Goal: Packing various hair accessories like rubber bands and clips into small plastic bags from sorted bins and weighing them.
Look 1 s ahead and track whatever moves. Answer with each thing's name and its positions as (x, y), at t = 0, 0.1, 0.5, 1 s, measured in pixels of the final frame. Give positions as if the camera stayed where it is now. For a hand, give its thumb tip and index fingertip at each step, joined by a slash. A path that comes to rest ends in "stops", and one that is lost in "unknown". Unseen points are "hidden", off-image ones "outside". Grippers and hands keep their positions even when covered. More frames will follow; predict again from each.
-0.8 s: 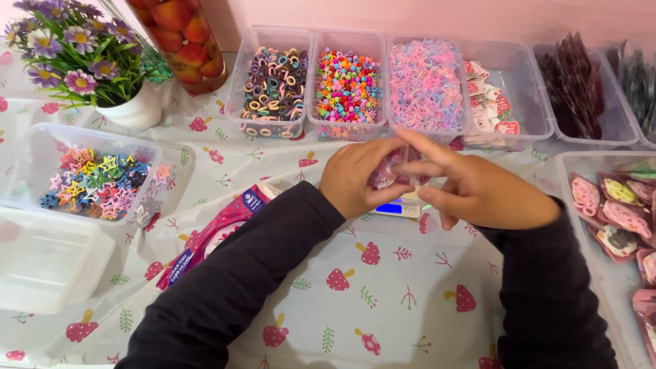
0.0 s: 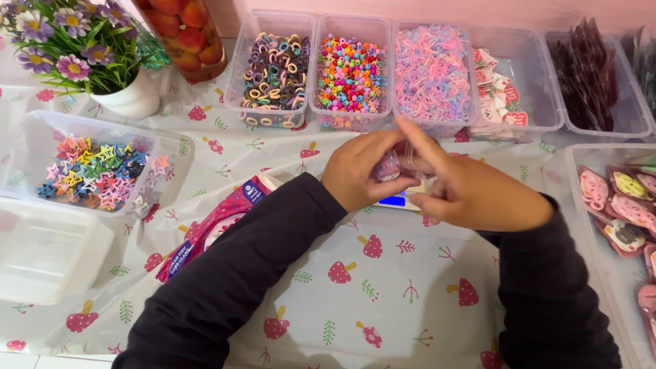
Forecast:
small clear pink plastic pouch of hair accessories: (398, 164) (397, 159) (393, 143) (394, 138)
left hand: (416, 181)/(408, 138) (415, 181)/(407, 133) (409, 167)/(388, 114) (393, 145)/(387, 118)
right hand: (414, 202)/(399, 114) (414, 201)/(410, 111) (408, 158)/(424, 112) (406, 143)/(407, 124)

